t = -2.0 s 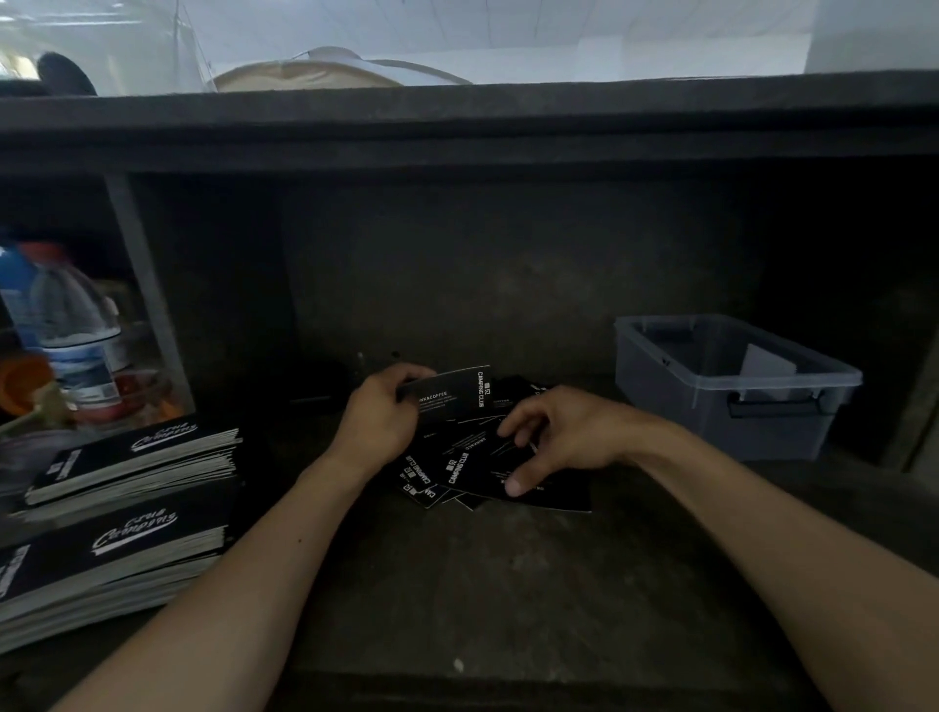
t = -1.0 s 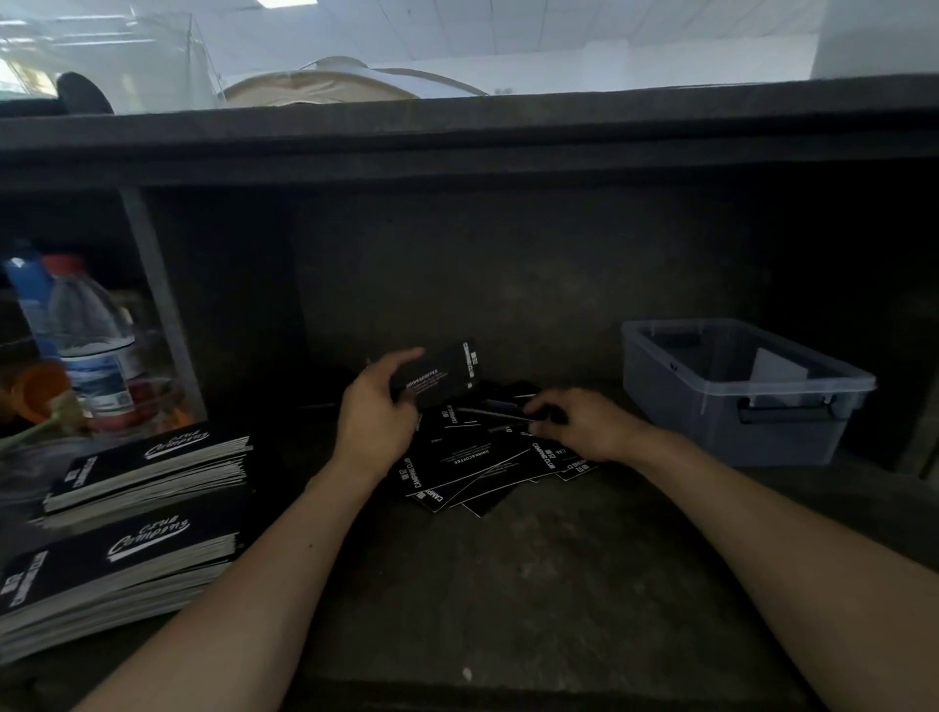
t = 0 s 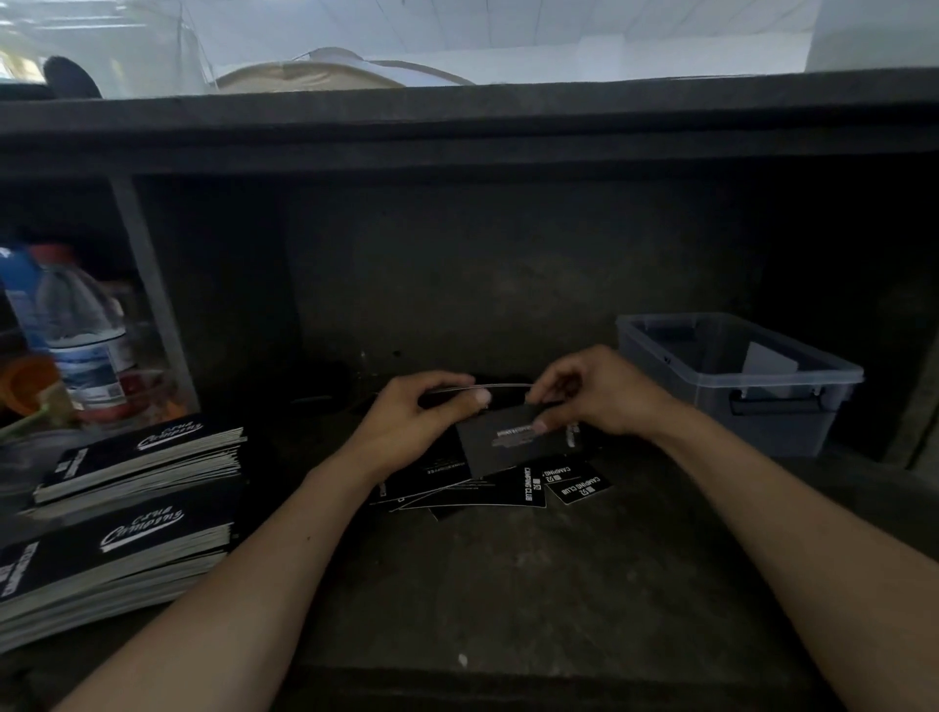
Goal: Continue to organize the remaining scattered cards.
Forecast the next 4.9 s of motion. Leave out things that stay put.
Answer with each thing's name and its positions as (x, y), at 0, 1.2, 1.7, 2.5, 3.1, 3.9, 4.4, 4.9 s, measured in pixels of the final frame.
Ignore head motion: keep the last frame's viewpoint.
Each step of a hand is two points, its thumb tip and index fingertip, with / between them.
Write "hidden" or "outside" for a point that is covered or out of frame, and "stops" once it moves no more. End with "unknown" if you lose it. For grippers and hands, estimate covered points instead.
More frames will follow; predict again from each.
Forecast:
stack of black cards: (469, 393) (449, 368) (483, 393) (461, 382) (470, 393) (468, 408) (471, 413) (428, 396)
black printed card: hidden (527, 427) (495, 427) (501, 406) (493, 400) (524, 360) (529, 411) hidden
left hand: (483, 398)/(481, 381) (403, 382)/(432, 362) (457, 400)/(455, 371) (431, 398)/(434, 364) (439, 407)/(452, 368) (446, 416)/(455, 371) (447, 418)/(450, 365) (396, 394)/(415, 378)
right hand: (538, 434)/(529, 402) (577, 435)/(571, 402) (531, 424)/(526, 389) (556, 416)/(550, 398) (541, 418)/(536, 387) (521, 386)/(522, 311) (530, 361)/(517, 337) (478, 487)/(465, 452)

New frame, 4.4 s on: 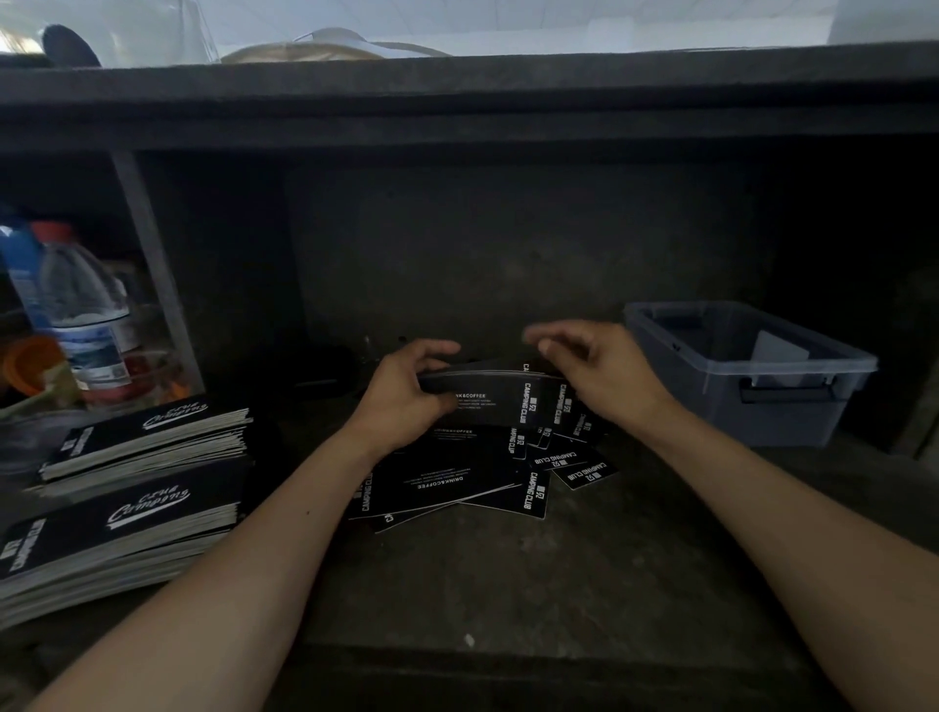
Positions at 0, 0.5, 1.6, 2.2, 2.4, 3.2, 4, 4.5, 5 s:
stack of black cards: (477, 398) (434, 381) (460, 376) (492, 386) (491, 383) (489, 381) (481, 394) (479, 375) (473, 392)
black printed card: hidden hidden (543, 430) (555, 430) (504, 385) hidden hidden hidden hidden
black printed card: hidden hidden hidden hidden hidden hidden hidden (552, 419) (486, 392)
left hand: (453, 402)/(457, 349) (401, 378)/(420, 363) (430, 377)/(447, 351) (477, 383)/(489, 364) (481, 397)/(485, 369) (472, 368)/(480, 366) (463, 406)/(471, 362) (442, 381)/(470, 348) (448, 393)/(470, 364)
right hand: (538, 345)/(525, 322) (485, 470)/(472, 436) (571, 450)/(522, 407) (569, 427)/(549, 403) (526, 390)/(532, 357) (531, 383)/(518, 374) (540, 390)/(551, 375) (565, 436)/(553, 400) (512, 418)/(530, 392)

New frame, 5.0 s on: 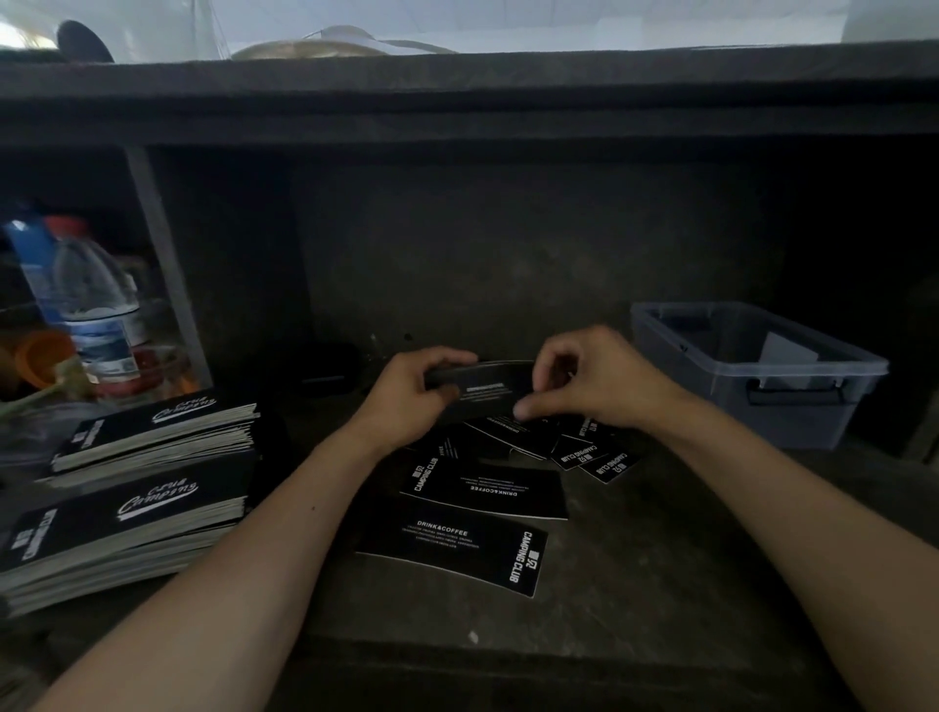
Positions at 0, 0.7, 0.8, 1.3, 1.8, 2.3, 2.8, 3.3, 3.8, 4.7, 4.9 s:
stack of black cards: (478, 391) (475, 402) (471, 401) (483, 390) (485, 391) (468, 377) (463, 377) (492, 375) (479, 388) stops
black printed card: (486, 489) (540, 377) (528, 373) hidden hidden hidden hidden hidden hidden hidden hidden
black printed card: (452, 540) (452, 540) (452, 540) (452, 540) (503, 529) (470, 377) hidden hidden hidden hidden hidden
black printed card: hidden hidden hidden hidden hidden (519, 435) (564, 428) (521, 367) hidden hidden hidden
black printed card: hidden (460, 466) (460, 466) (460, 466) (460, 466) (460, 466) (460, 466) (460, 466) (460, 466) (460, 466) (550, 463)
left hand: (454, 391)/(476, 362) (463, 377)/(480, 365) (483, 395)/(482, 368) (441, 390)/(481, 349) (453, 401)/(484, 367) (447, 384)/(461, 347) (441, 394)/(458, 351) (480, 385)/(482, 360) (449, 407)/(466, 354) (456, 402)/(480, 361) (453, 400)/(480, 361)
right hand: (518, 417)/(536, 391) (554, 396)/(556, 379) (530, 392)/(546, 384) (493, 509)/(500, 484) (553, 544)/(513, 491) (509, 409)/(527, 387) (553, 426)/(562, 395) (516, 396)/(518, 389) (538, 447)/(524, 415) (521, 445)/(513, 427) (547, 425)/(519, 412)

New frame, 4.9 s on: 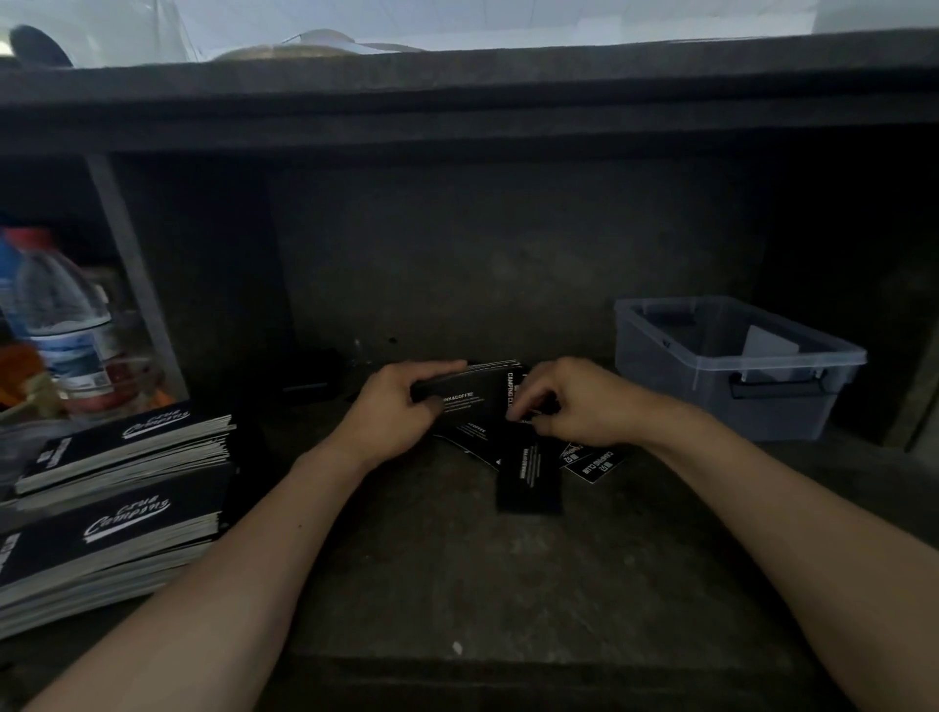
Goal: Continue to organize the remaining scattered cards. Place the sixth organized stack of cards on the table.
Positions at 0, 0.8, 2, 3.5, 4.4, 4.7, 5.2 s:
stack of black cards: (467, 393) (471, 396) (474, 396) (488, 396) (251, 374) (132, 340) (168, 433)
black printed card: (530, 467) (476, 398) hidden hidden hidden hidden hidden
left hand: (437, 404)/(463, 364) (468, 411)/(472, 371) (450, 412)/(469, 371) (468, 403)/(458, 358) (164, 370)/(196, 336) (43, 427)/(112, 399) outside
right hand: (532, 426)/(503, 414) (502, 408)/(498, 381) (557, 460)/(541, 413) (518, 402)/(502, 362) (314, 359)/(315, 318) (69, 366)/(120, 278) (88, 498)/(75, 434)

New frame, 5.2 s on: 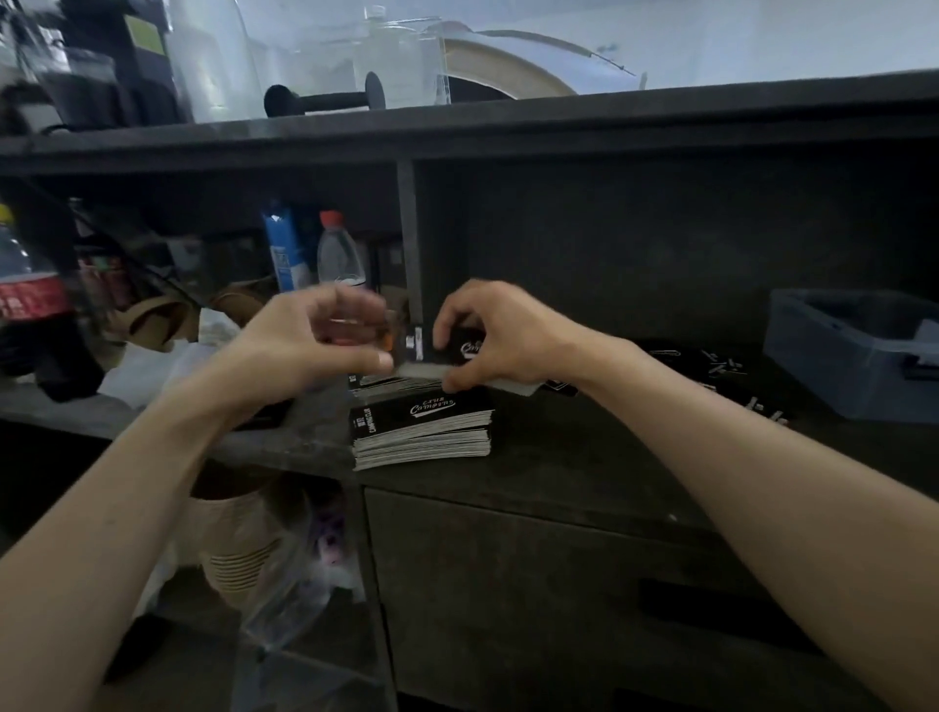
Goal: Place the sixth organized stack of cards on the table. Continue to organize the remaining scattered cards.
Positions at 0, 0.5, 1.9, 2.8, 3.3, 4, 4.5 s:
stack of black cards: (462, 355) (431, 396) (424, 395) stops
left hand: (393, 364)/(389, 314) (388, 437)/(355, 398) (624, 348)/(586, 345) (620, 357)/(634, 350) (599, 350)/(621, 350) (606, 345)/(629, 340) (618, 343)/(630, 341)
right hand: (445, 384)/(438, 344) (475, 421)/(495, 370) (679, 362)/(673, 363) (697, 390)/(670, 343) (690, 397)/(675, 362) (682, 397)/(683, 365) (693, 405)/(683, 372)

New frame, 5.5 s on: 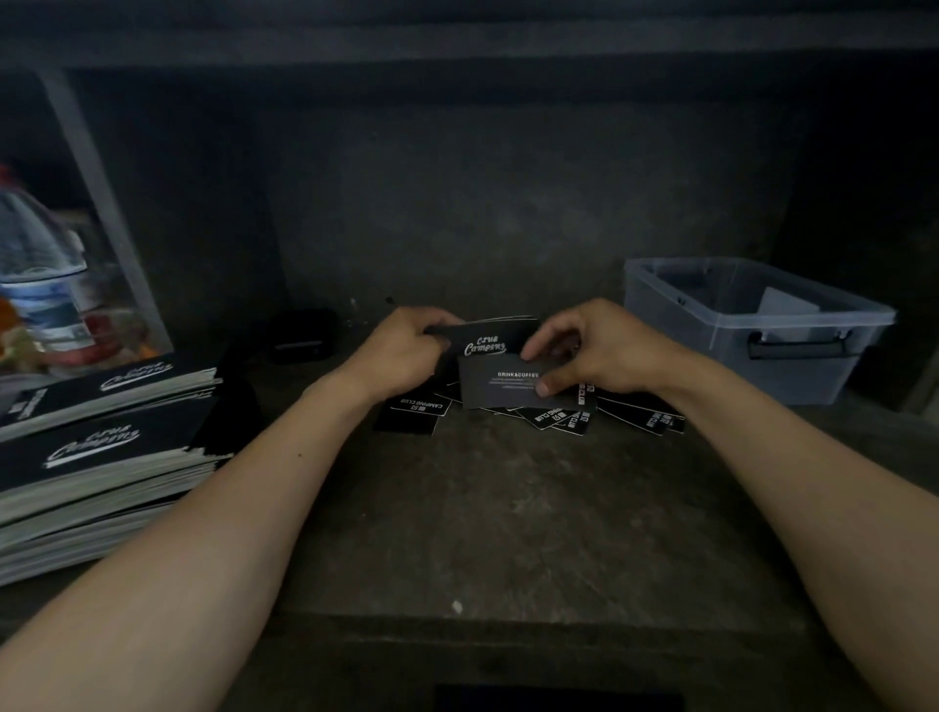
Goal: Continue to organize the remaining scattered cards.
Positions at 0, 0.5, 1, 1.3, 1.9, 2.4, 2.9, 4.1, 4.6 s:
thin stack of black cards: (487, 341) (483, 336) (465, 327) (462, 336) (463, 337) (474, 343) (471, 333) (513, 339) (503, 355)
black printed card: (521, 382) (541, 384) hidden hidden hidden hidden hidden hidden hidden
black printed card: hidden hidden hidden (505, 376) (496, 411) (486, 420) hidden hidden hidden
left hand: (442, 340)/(470, 332) (441, 330)/(471, 329) (418, 333)/(437, 313) (423, 350)/(449, 330) (425, 352)/(452, 322) (437, 346)/(463, 334) (445, 346)/(449, 337) (514, 364)/(509, 333) (458, 357)/(486, 326)
right hand: (538, 393)/(524, 358) (523, 343)/(533, 341) (525, 388)/(529, 371) (547, 372)/(503, 362) (516, 406)/(503, 371) (519, 425)/(500, 383) (532, 384)/(547, 355) (536, 322)/(519, 332) (621, 457)/(578, 418)

